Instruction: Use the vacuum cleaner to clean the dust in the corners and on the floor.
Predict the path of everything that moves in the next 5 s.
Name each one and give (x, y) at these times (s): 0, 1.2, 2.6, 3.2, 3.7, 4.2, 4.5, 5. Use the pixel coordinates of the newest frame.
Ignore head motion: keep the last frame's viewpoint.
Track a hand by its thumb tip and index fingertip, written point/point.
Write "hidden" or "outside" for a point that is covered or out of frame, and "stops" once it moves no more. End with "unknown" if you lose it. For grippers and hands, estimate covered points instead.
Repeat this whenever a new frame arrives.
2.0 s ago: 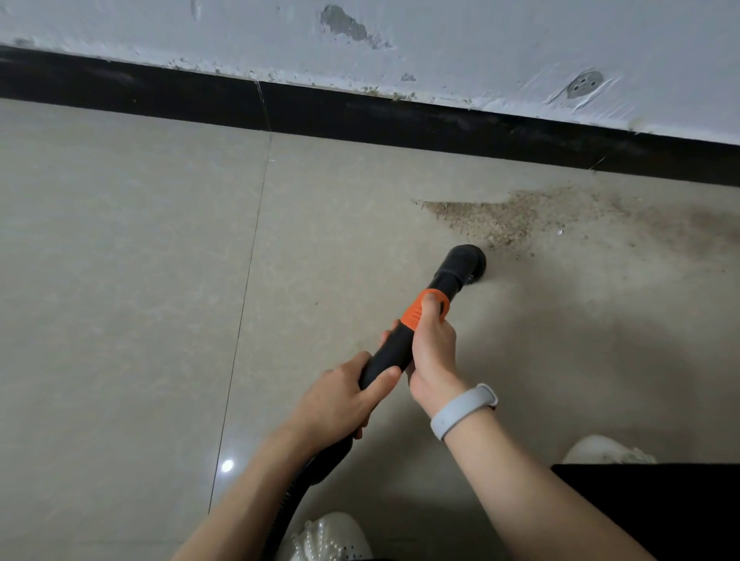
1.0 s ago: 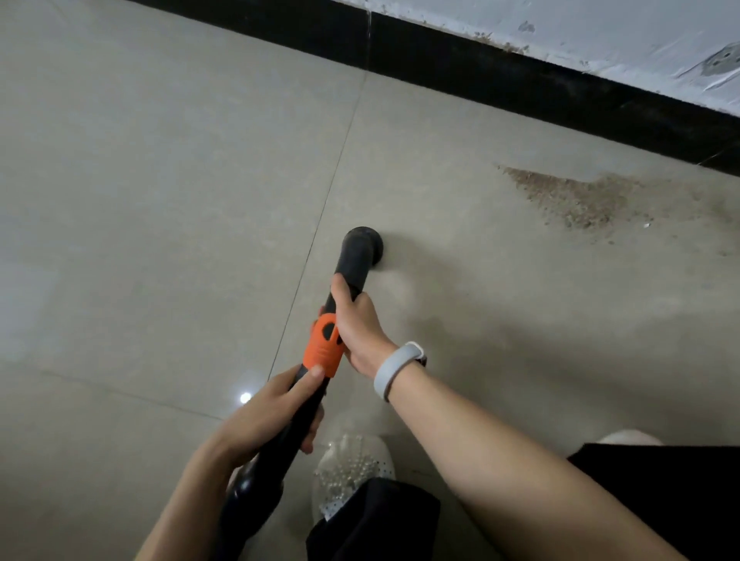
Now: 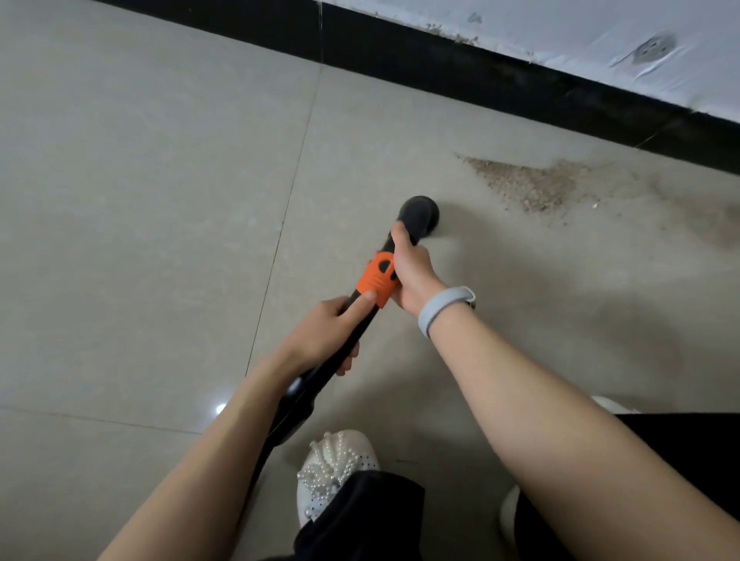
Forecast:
black vacuum hose wand with orange collar: (377, 280) (435, 193) (459, 238) (480, 224) (509, 222) (492, 271) (523, 309) (499, 309)
left hand: (373, 293)/(366, 321) (443, 204)/(427, 232) (466, 249)/(449, 279) (491, 233)/(473, 261) (519, 231)/(497, 258) (500, 283)/(484, 309) (528, 322)/(511, 339) (495, 325)/(472, 342)
right hand: (391, 224)/(381, 248) (438, 151)/(423, 179) (462, 195)/(450, 223) (481, 185)/(466, 212) (516, 183)/(494, 207) (499, 235)/(480, 257) (530, 277)/(510, 294) (519, 266)/(502, 285)

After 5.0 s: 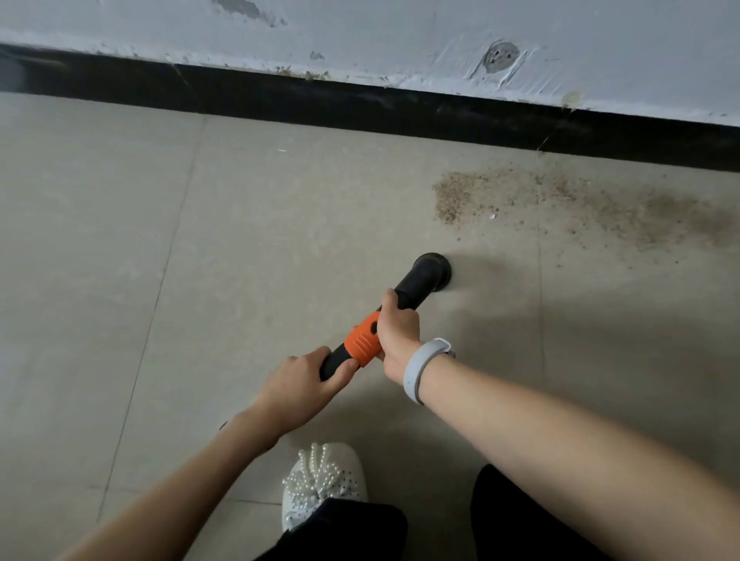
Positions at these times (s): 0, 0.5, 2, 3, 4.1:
black vacuum hose wand with orange collar: (364, 340) (377, 298) (471, 261) (423, 239) (424, 211)
left hand: (351, 359)/(322, 379) (366, 317)/(337, 337) (455, 282)/(420, 290) (411, 262)/(380, 279) (412, 232)/(380, 244)
right hand: (386, 293)/(384, 312) (393, 253)/(386, 275) (488, 225)/(477, 242) (437, 198)/(429, 217) (436, 171)/(428, 192)

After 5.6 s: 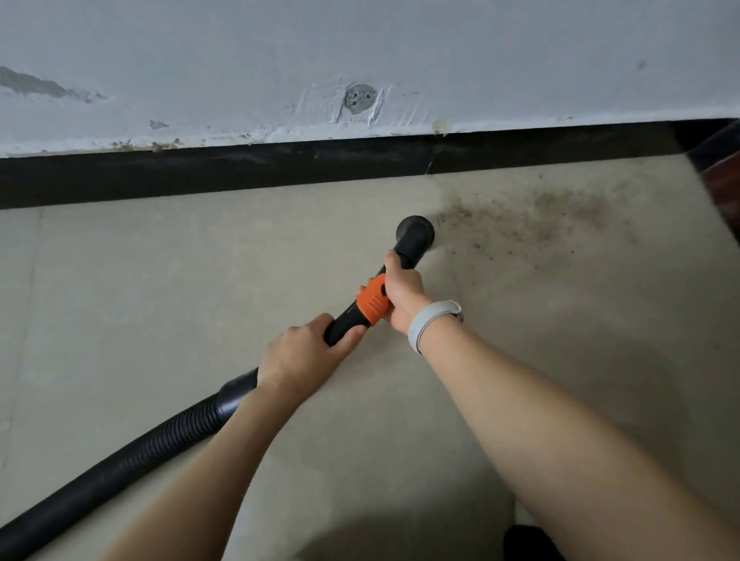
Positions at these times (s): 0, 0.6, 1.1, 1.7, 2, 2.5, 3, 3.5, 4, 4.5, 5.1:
black vacuum hose wand with orange collar: (373, 300) (418, 318) (421, 235) (428, 235) (432, 229) (481, 224) (546, 209) (614, 199) (671, 189) (704, 208) (694, 224)
left hand: (360, 326)/(325, 347) (404, 341)/(368, 356) (419, 253)/(395, 274) (419, 264)/(396, 268) (424, 260)/(395, 264) (474, 250)/(445, 247) (551, 229)/(523, 225) (617, 216)/(596, 212) (673, 206)/(642, 202) (697, 223)/(661, 223) (685, 245)/(646, 241)
right hand: (384, 253)/(376, 276) (431, 274)/(415, 294) (422, 195)/(410, 222) (420, 201)/(421, 218) (428, 194)/(427, 213) (476, 189)/(474, 207) (543, 175)/(530, 201) (611, 168)/(597, 189) (668, 160)/(648, 181) (700, 183)/(694, 196) (685, 192)/(670, 211)

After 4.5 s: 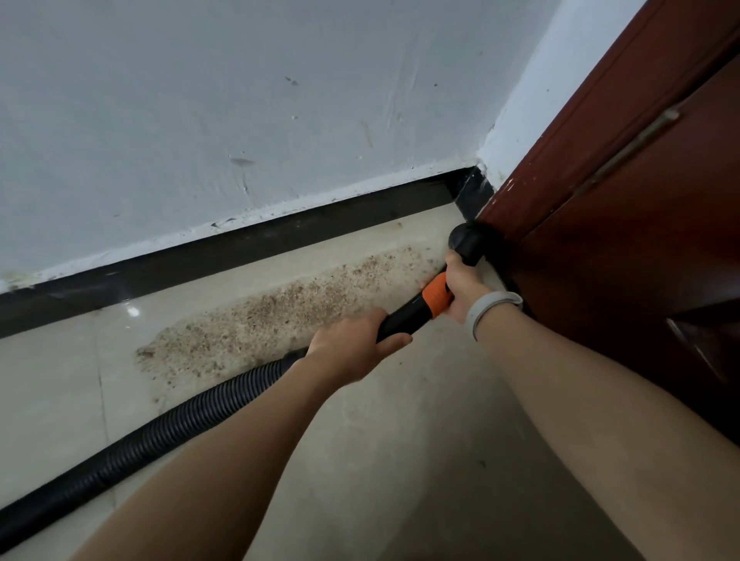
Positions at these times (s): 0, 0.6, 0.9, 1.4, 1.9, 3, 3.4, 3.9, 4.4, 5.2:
black vacuum hose wand with orange collar: (437, 295) (417, 324) (400, 307) (335, 335) (282, 360) (139, 438) (96, 462) (93, 508) (83, 539) (178, 400)
left hand: (407, 331)/(384, 326) (384, 371)/(359, 360) (369, 353)/(344, 347) (298, 387)/(268, 392) (243, 421)/(222, 429) (107, 497)/(91, 527) (74, 511)/(55, 542) (66, 555)/outside outside (142, 484)/(114, 489)
right hand: (445, 253)/(438, 273) (417, 275)/(407, 301) (396, 260)/(392, 284) (340, 283)/(336, 310) (285, 303)/(283, 332) (140, 368)/(147, 401) (103, 382)/(110, 418) (100, 420)/(128, 442) (83, 456)/(104, 480) (169, 334)/(184, 362)

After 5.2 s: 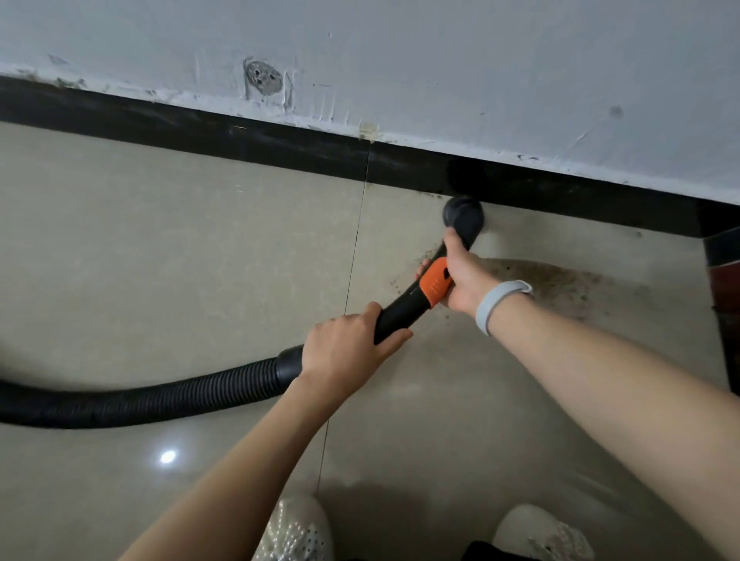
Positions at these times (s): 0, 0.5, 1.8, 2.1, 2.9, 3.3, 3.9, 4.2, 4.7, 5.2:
black vacuum hose wand with orange collar: (435, 282) (422, 279) (376, 282) (394, 294) (351, 320) (352, 314) (405, 300) (483, 302) (612, 318) (645, 379)
left hand: (406, 328)/(372, 320) (396, 325)/(360, 318) (363, 310)/(334, 307) (380, 321)/(348, 331) (342, 337)/(328, 366) (315, 359)/(289, 378) (368, 340)/(343, 368) (449, 338)/(415, 358) (572, 345)/(528, 339) (606, 412)/(564, 387)
right hand: (437, 228)/(431, 256) (426, 225)/(421, 253) (399, 230)/(381, 261) (409, 244)/(399, 271) (363, 281)/(362, 294) (367, 275)/(366, 290) (410, 270)/(404, 287) (484, 271)/(473, 289) (615, 290)/(596, 306) (646, 347)/(637, 363)

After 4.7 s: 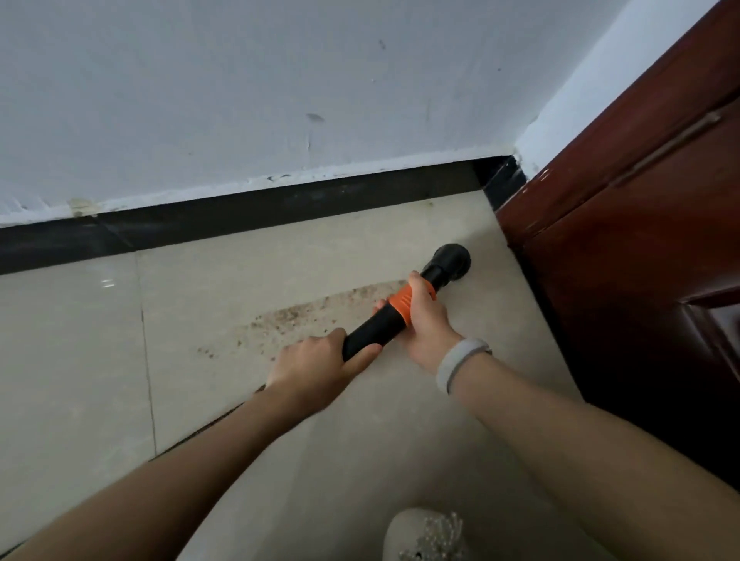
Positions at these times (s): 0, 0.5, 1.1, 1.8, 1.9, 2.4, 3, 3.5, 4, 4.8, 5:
black vacuum hose wand with orange collar: (405, 302) (449, 347) (407, 295) (457, 359) (438, 357) (358, 386) (244, 436) (253, 410) (229, 387) (220, 372) (231, 368)
left hand: (373, 346)/(339, 355) (421, 396)/(386, 387) (386, 341)/(351, 339) (426, 405)/(392, 386) (409, 405)/(375, 394) (331, 455)/(302, 457) (244, 482)/(226, 508) (241, 464)/(219, 487) (225, 429)/(200, 459) (202, 433)/(165, 458) (212, 432)/(173, 452)
right hand: (402, 273)/(397, 292) (445, 314)/(442, 332) (401, 264)/(403, 282) (458, 325)/(450, 330) (437, 322)/(433, 331) (350, 343)/(355, 348) (226, 388)/(245, 389) (249, 358)/(264, 361) (220, 340)/(232, 346) (217, 319)/(238, 329) (222, 319)/(243, 329)

